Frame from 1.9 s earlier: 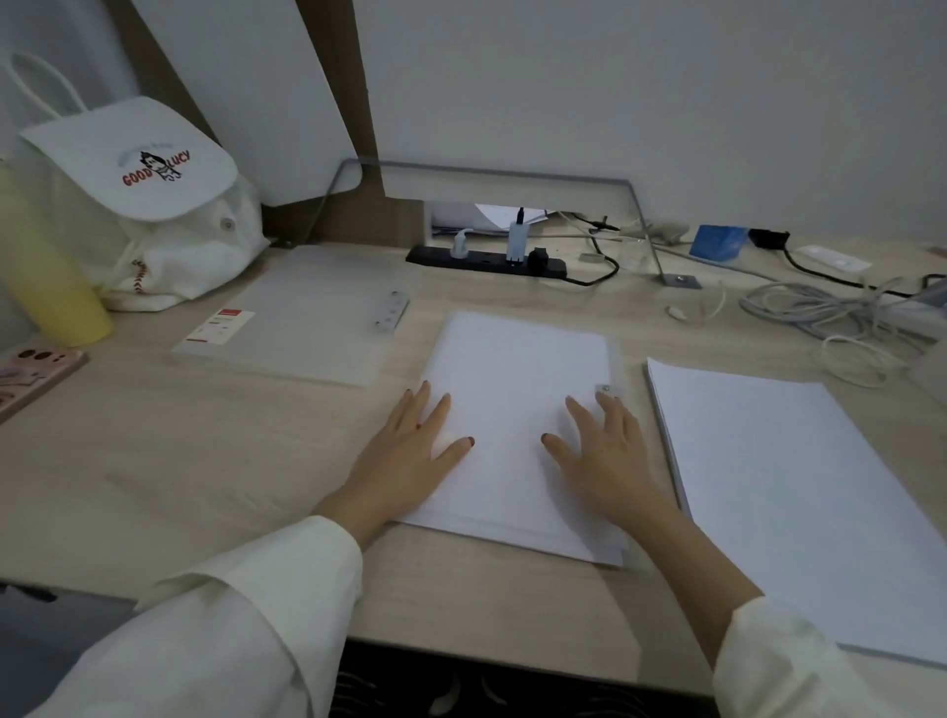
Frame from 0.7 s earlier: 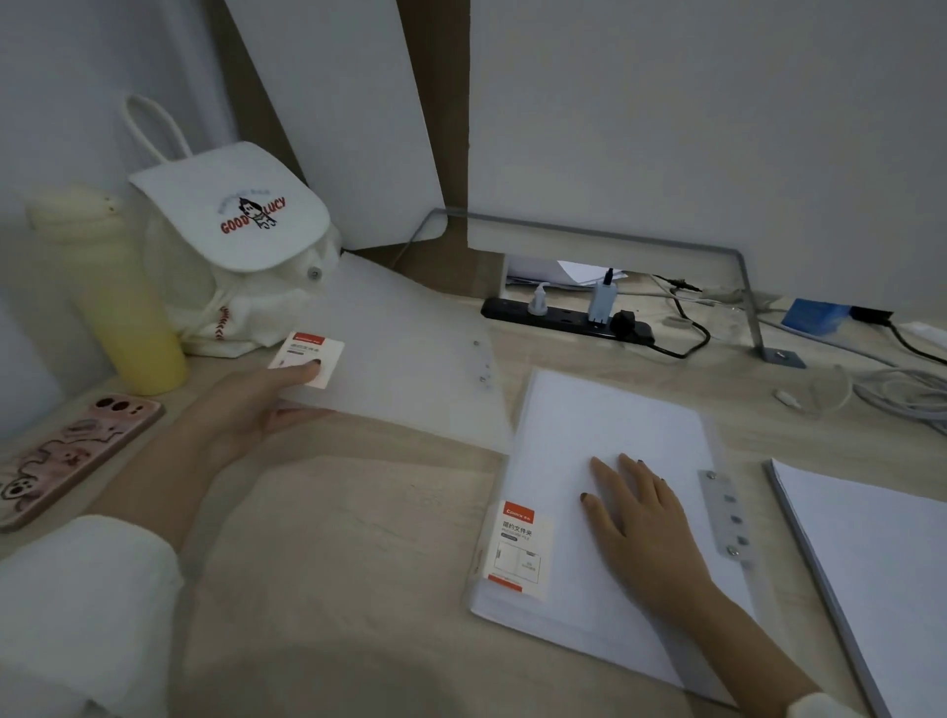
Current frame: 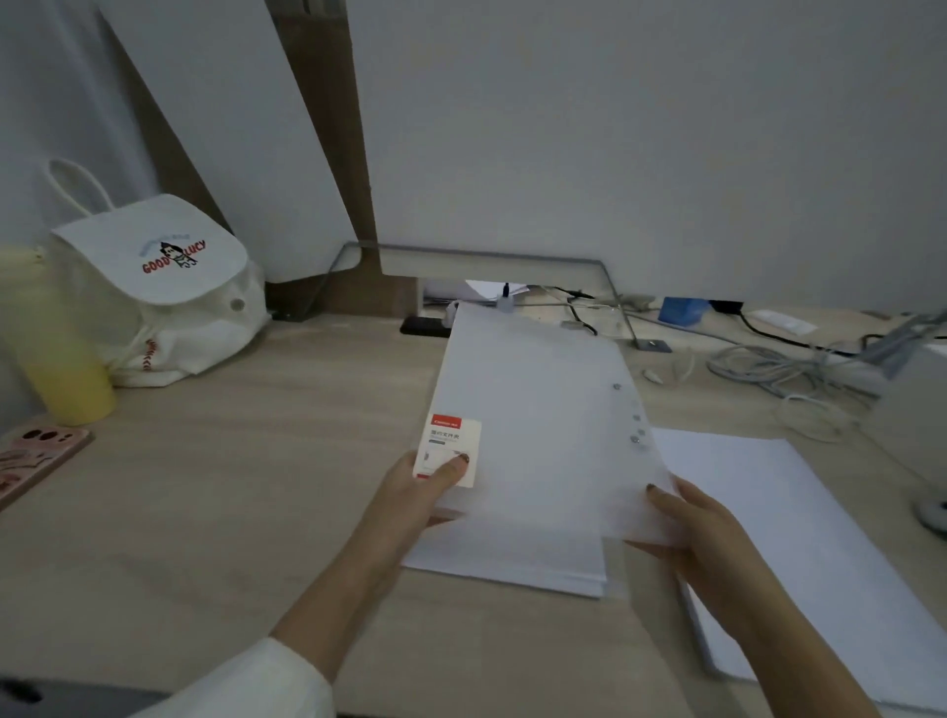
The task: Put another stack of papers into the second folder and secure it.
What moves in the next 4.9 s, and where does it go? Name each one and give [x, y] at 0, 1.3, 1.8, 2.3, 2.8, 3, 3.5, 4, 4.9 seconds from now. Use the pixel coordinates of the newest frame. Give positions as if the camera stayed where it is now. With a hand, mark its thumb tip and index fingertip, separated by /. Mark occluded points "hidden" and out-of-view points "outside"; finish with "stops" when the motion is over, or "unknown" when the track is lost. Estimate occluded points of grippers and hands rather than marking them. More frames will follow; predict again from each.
translucent clip folder with red label: [536, 417] [429, 425] [411, 463] [423, 468] [414, 466] stops
stack of white paper: [806, 548] [806, 548] [806, 548] [806, 548] [806, 548] [806, 548] [806, 548] [783, 553] [793, 560]
left hand: [460, 454]/[464, 445] [345, 446]/[368, 462] [353, 487]/[334, 431] [434, 537]/[424, 465] [474, 512]/[465, 462] [526, 512]/[524, 466] [597, 553]/[598, 511] [701, 503]/[707, 512] [721, 520]/[700, 481]
right hand: [645, 489]/[626, 465] [453, 463]/[474, 443] [464, 476]/[472, 441] [486, 479]/[492, 449] [548, 473]/[537, 447] [603, 469]/[588, 441] [660, 525]/[686, 504] [721, 507]/[720, 525] [725, 509]/[708, 513]

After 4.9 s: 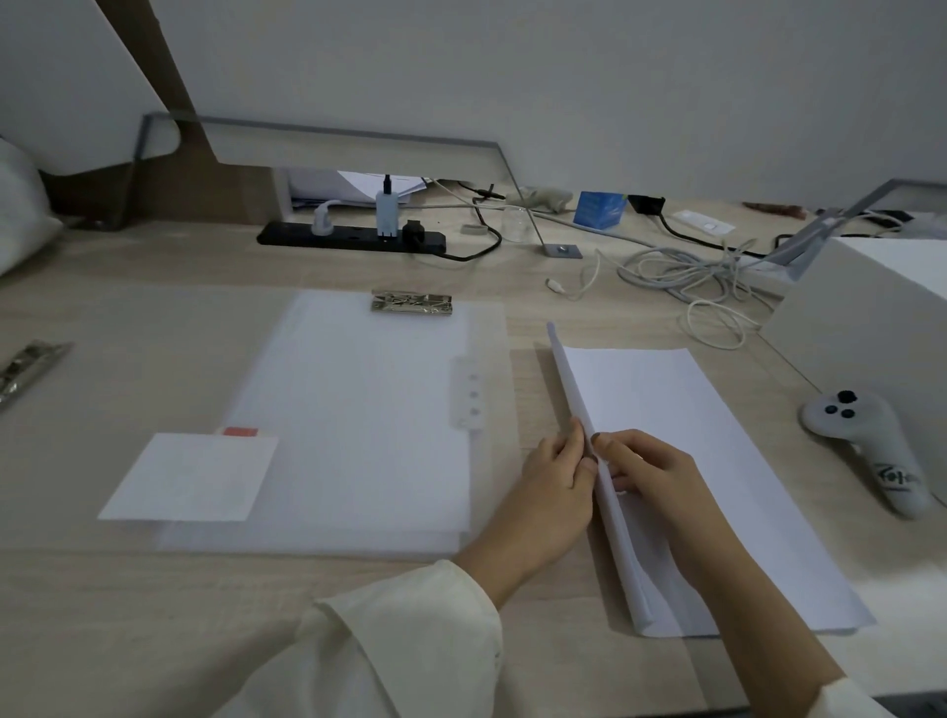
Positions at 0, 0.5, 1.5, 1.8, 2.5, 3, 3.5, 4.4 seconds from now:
stack of white paper: [681, 466] [681, 467] [685, 471] [682, 455] [522, 312] [425, 428] [426, 462] [433, 464]
left hand: [593, 448]/[580, 403] [592, 445]/[581, 404] [620, 400]/[582, 370] [603, 386]/[596, 392] [403, 166]/[442, 160] [319, 333]/[328, 348] [372, 276]/[367, 293] [358, 315]/[369, 287]
right hand: [598, 436]/[580, 441] [601, 437]/[580, 443] [623, 431]/[611, 448] [610, 427]/[602, 436] [662, 260]/[618, 265] [477, 364]/[458, 369] [478, 394]/[465, 405] [479, 392]/[464, 400]

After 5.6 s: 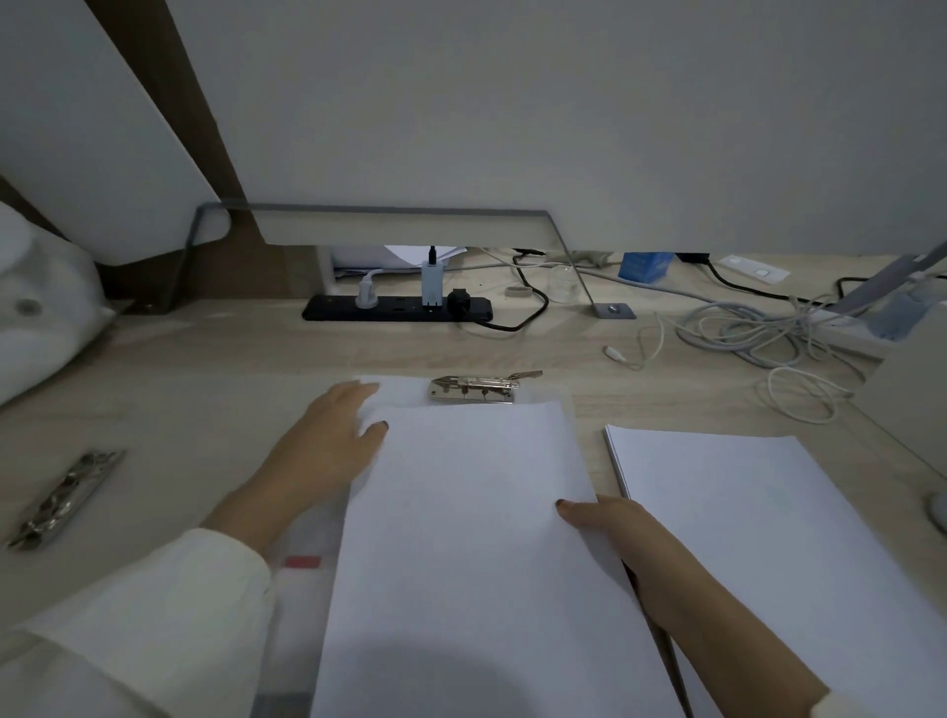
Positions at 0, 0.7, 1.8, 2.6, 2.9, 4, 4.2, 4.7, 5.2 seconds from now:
stack of white paper: [481, 548] [468, 542] [471, 535] [474, 539] [475, 543] [469, 530] stops
left hand: [385, 415]/[381, 373] [344, 484]/[348, 486] [348, 484]/[351, 472] [360, 477]/[408, 443] [455, 485]/[434, 432] [445, 481]/[431, 419] [446, 481]/[430, 420] [440, 487]/[431, 418] [443, 489]/[432, 422]
right hand: [555, 510]/[544, 522] [539, 488]/[542, 495] [576, 479]/[573, 482] [574, 480]/[543, 455] [570, 476]/[541, 453] [485, 359]/[475, 331] [477, 367]/[449, 338] [452, 396]/[425, 363] [469, 399]/[452, 357]

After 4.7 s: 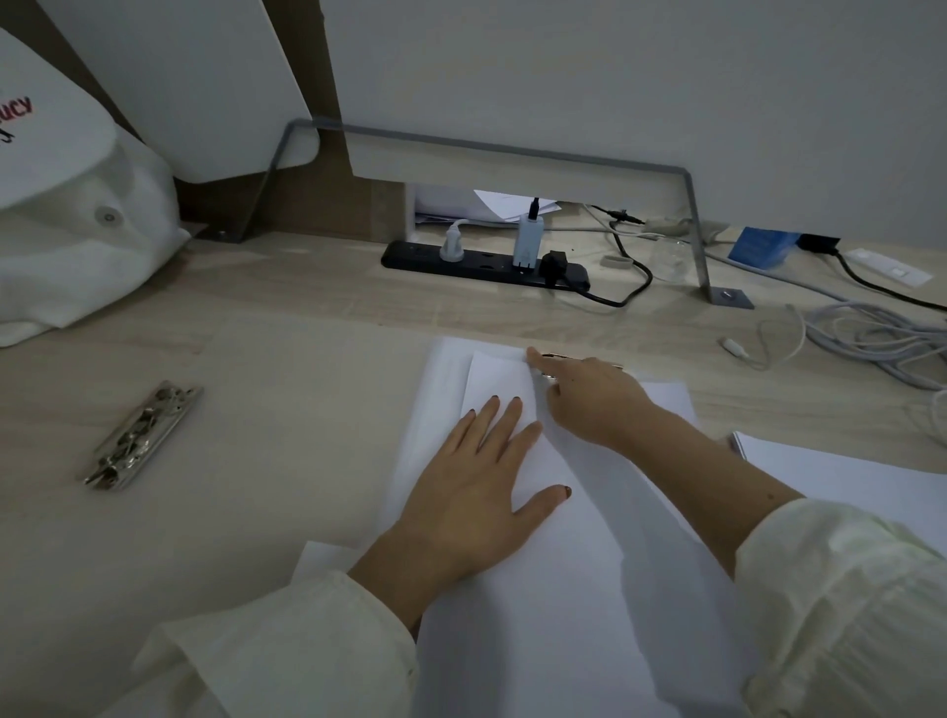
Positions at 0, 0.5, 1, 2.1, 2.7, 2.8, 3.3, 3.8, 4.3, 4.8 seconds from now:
translucent clip folder with red label: [348, 459] [348, 459] [348, 459] [348, 459] [348, 459] [348, 459] [188, 552] [165, 643] [150, 654] [169, 633]
stack of white paper: [577, 526] [630, 475] stops
stack of white paper: [858, 486] [858, 486] [858, 486] outside [625, 465] [548, 459] [352, 477] [348, 506] [342, 514] [344, 514]
left hand: [566, 485]/[540, 398] [569, 488]/[540, 403] [590, 541]/[579, 480] outside/[679, 660] [517, 635]/[463, 497] [291, 560]/[274, 473] [108, 505]/[54, 543] [93, 580]/[136, 554] [52, 488]/[105, 537] [63, 440]/[152, 433]
right hand: [560, 374]/[528, 333] [584, 381]/[564, 330] outside outside [792, 498]/[746, 451] [702, 479]/[676, 452] [445, 438]/[430, 420] [432, 455]/[417, 445] [399, 461]/[452, 422] [426, 459]/[417, 448]

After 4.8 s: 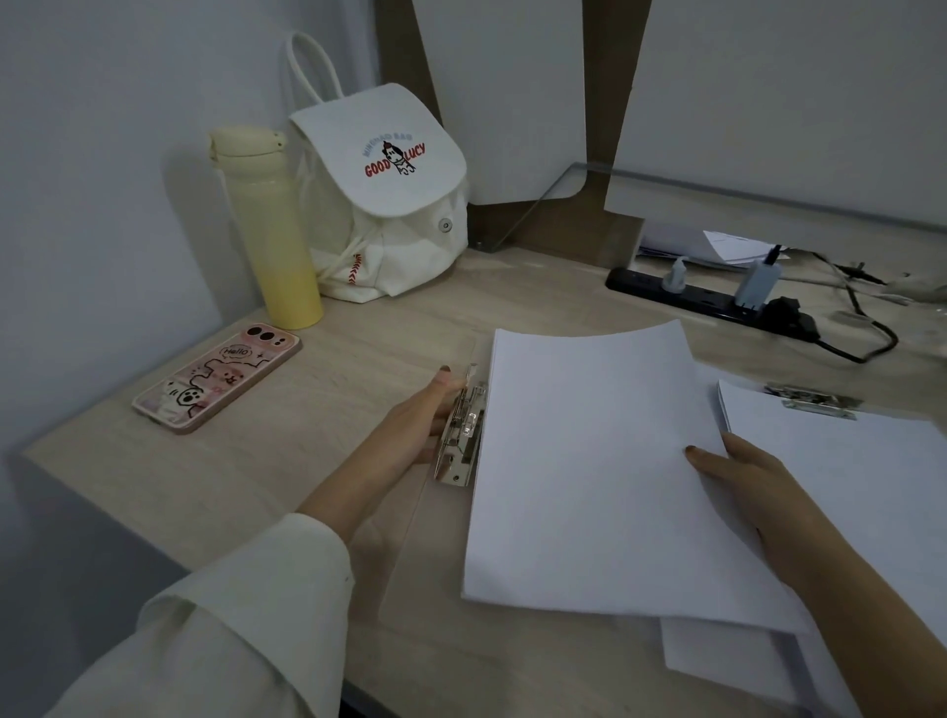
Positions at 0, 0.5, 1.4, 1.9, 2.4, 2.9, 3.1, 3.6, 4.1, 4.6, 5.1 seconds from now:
translucent clip folder with red label: [444, 526] [429, 519] [431, 518] [434, 522] [435, 521] [439, 527] [436, 524] [688, 522] [753, 470] [865, 542] [815, 559]
stack of white paper: [592, 477] [579, 486] [583, 494] [584, 493] [587, 492] [589, 491] [587, 493] [576, 471] [812, 470] [928, 546] [858, 566]
left hand: [448, 368]/[478, 378] [451, 381]/[475, 389] [439, 375]/[459, 399] [449, 387]/[453, 424] [460, 431]/[453, 467] [461, 467]/[458, 478] [455, 462]/[463, 470] [467, 414]/[481, 425] [928, 367]/outside [837, 542]/[784, 471] [795, 525]/[744, 518]
right hand: [681, 449]/[665, 440] [667, 468]/[664, 469] [668, 482]/[649, 473] [668, 484]/[653, 475] [672, 480]/[673, 463] [674, 486]/[657, 473] [669, 482]/[663, 474] [652, 496]/[666, 473] [874, 401]/[756, 415] outside outside

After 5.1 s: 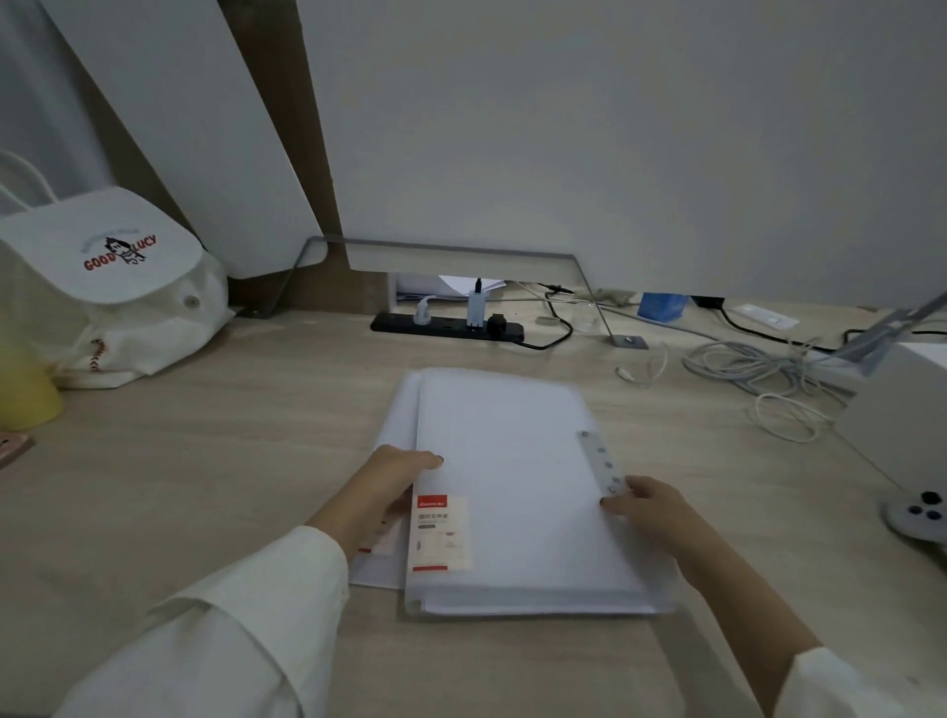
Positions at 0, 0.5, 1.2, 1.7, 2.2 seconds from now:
translucent clip folder with red label: [518, 491] [465, 474] [417, 461] [298, 407] [280, 385]
translucent folder filled with paper: [388, 511] [388, 511] [396, 570] [282, 489] [263, 460]
stack of white paper: [511, 481] [464, 467] [417, 454] [298, 402] [280, 381]
left hand: [444, 463]/[431, 472] [406, 443]/[400, 454] [342, 425]/[343, 457] [219, 392]/[221, 386] [198, 392]/[190, 374]
right hand: [600, 496]/[607, 483] [554, 487]/[565, 467] [507, 473]/[504, 476] [378, 407]/[379, 413] [332, 397]/[371, 373]

